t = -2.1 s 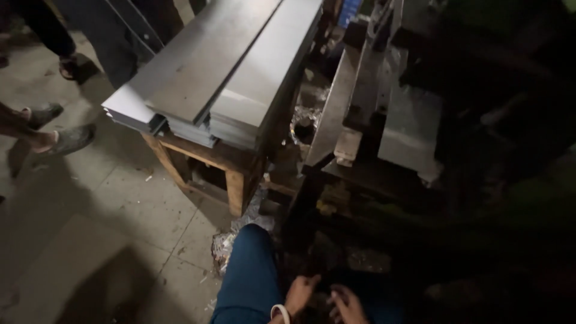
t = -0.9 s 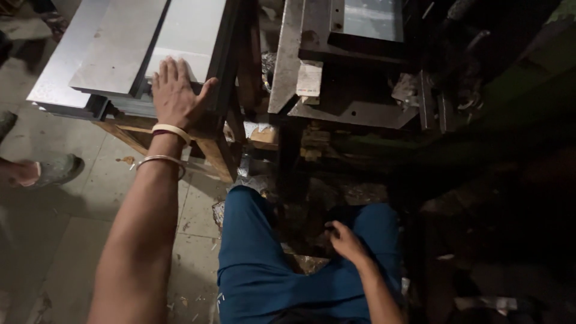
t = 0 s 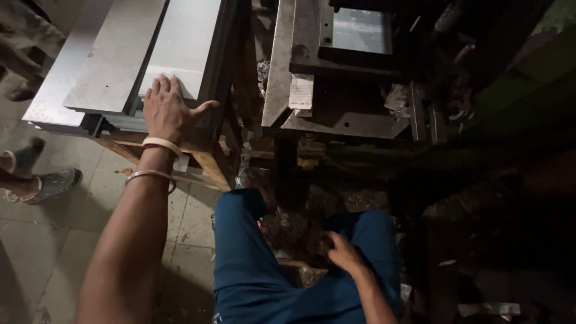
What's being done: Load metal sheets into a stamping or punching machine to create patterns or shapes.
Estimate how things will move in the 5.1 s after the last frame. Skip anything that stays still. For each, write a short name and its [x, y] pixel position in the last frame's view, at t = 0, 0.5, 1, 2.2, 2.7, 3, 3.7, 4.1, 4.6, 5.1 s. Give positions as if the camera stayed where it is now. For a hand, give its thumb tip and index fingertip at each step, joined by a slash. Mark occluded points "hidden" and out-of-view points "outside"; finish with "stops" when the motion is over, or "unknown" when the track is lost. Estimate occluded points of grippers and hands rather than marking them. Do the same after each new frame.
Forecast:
long grey metal sheet: [184, 38] [184, 38] [184, 38] [184, 38] [192, 29] [194, 29] [187, 70] [190, 104] [213, 154] [215, 135]
left hand: [217, 104]/[169, 74] [218, 107]/[171, 74] [219, 110]/[172, 77] [212, 114]/[168, 76] [204, 93]/[150, 82] [203, 91]/[141, 52] [158, 152]/[114, 146] [162, 188]/[167, 184] [209, 244]/[212, 227] [207, 230]/[216, 223]
right hand: [328, 247]/[324, 231] [345, 164]/[338, 162] [361, 53]/[354, 67] [287, 248]/[283, 247] [312, 251]/[308, 248] [314, 249]/[310, 247] [312, 253]/[305, 250] [313, 255]/[313, 249] [312, 263]/[313, 254] [312, 261]/[312, 253]

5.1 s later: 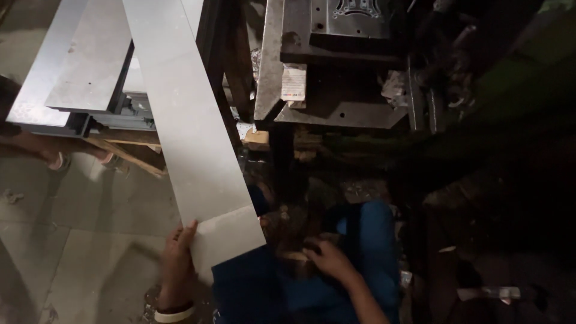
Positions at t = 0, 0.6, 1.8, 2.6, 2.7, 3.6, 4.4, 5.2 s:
long grey metal sheet: [191, 126] [195, 141] [356, 180] [358, 173] [358, 173] [358, 161] [356, 165] [352, 95]
left hand: [195, 223]/[205, 216] [213, 233]/[216, 220] outside/[365, 314] [329, 245]/[319, 202] [328, 243]/[319, 201] [327, 239]/[319, 200] [324, 255]/[311, 209] [328, 184]/[330, 152]
right hand: [304, 251]/[306, 243] [304, 230]/[294, 229] [411, 289]/[396, 261] [394, 213]/[380, 196] [393, 212]/[380, 196] [392, 211]/[378, 191] [390, 224]/[386, 207] [379, 136]/[365, 124]

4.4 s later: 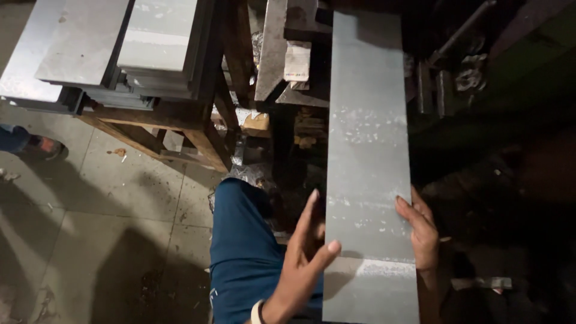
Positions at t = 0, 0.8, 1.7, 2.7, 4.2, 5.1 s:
long grey metal sheet: [369, 153] [364, 79] [362, 84] [363, 29] [361, 22] outside
left hand: [336, 244]/[322, 197] [341, 171]/[343, 139] [339, 168]/[340, 135] [343, 93]/[340, 70] [342, 113]/[339, 88] [342, 69]/[337, 56]
right hand: [401, 214]/[398, 196] [394, 123]/[379, 111] [396, 121]/[383, 106] [378, 211]/[357, 205] [377, 208]/[370, 206] [375, 201]/[368, 197]

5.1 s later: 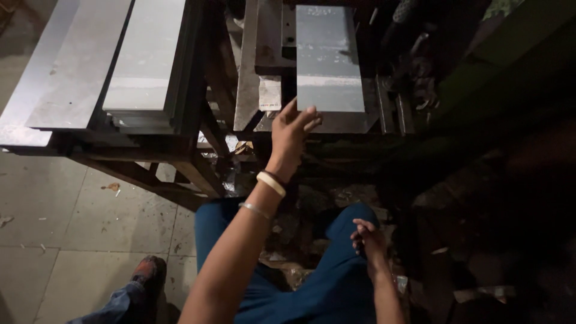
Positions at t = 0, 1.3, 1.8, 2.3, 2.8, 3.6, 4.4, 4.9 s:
long grey metal sheet: [326, 38] [328, 64] [331, 53] [332, 47] [332, 47] [332, 47] [332, 47] [341, 49]
left hand: [311, 108]/[307, 95] [310, 109]/[312, 108] [311, 108]/[310, 102] [308, 208]/[306, 205] [305, 247]/[304, 244] [305, 251]/[304, 247] [312, 256]/[308, 252] [310, 255]/[310, 252]

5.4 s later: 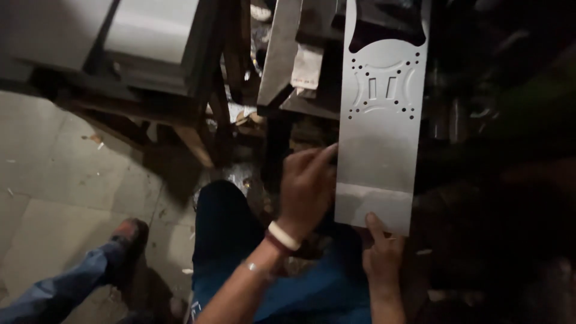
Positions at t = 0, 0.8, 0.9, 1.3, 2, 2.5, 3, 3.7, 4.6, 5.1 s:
long grey metal sheet: [383, 95] [375, 107] [375, 107] [379, 111] [387, 67] [384, 62] [388, 53] [387, 38] [401, 15] [401, 15]
left hand: [328, 170]/[330, 146] [362, 150]/[353, 122] [340, 157]/[331, 133] [331, 214]/[341, 205] [300, 234]/[297, 232] [304, 239]/[302, 235] [305, 240]/[302, 235] [304, 241]/[301, 235] [283, 194]/[282, 187] [208, 53]/[152, 30]
right hand: [370, 216]/[378, 200] [365, 219]/[375, 202] [372, 219]/[378, 201] [377, 215]/[379, 196] [389, 98]/[388, 89] [385, 85]/[386, 73] [393, 70]/[386, 63] [388, 56]/[381, 53] [329, 221]/[327, 218] [321, 226]/[318, 220]

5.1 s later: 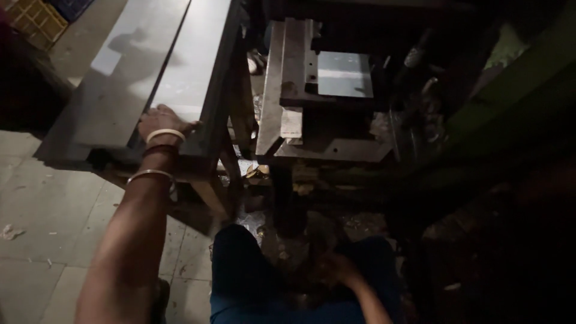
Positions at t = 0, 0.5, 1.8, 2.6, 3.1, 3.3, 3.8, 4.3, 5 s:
long grey metal sheet: [192, 54] [194, 58] [194, 111] [290, 206] [303, 218] [307, 216] [305, 219] stops
left hand: [202, 124]/[159, 115] [198, 127]/[140, 100] [158, 194]/[162, 194] [287, 302]/[300, 271] [307, 283]/[313, 271] [286, 261]/[301, 265] [313, 280]/[310, 273] stops
right hand: [324, 265]/[320, 259] [321, 266]/[320, 260] [321, 266]/[318, 261] [344, 265]/[329, 246] [359, 280]/[346, 274] [363, 281]/[346, 272] [361, 284]/[344, 278] [361, 284]/[342, 271] [362, 282]/[343, 269]

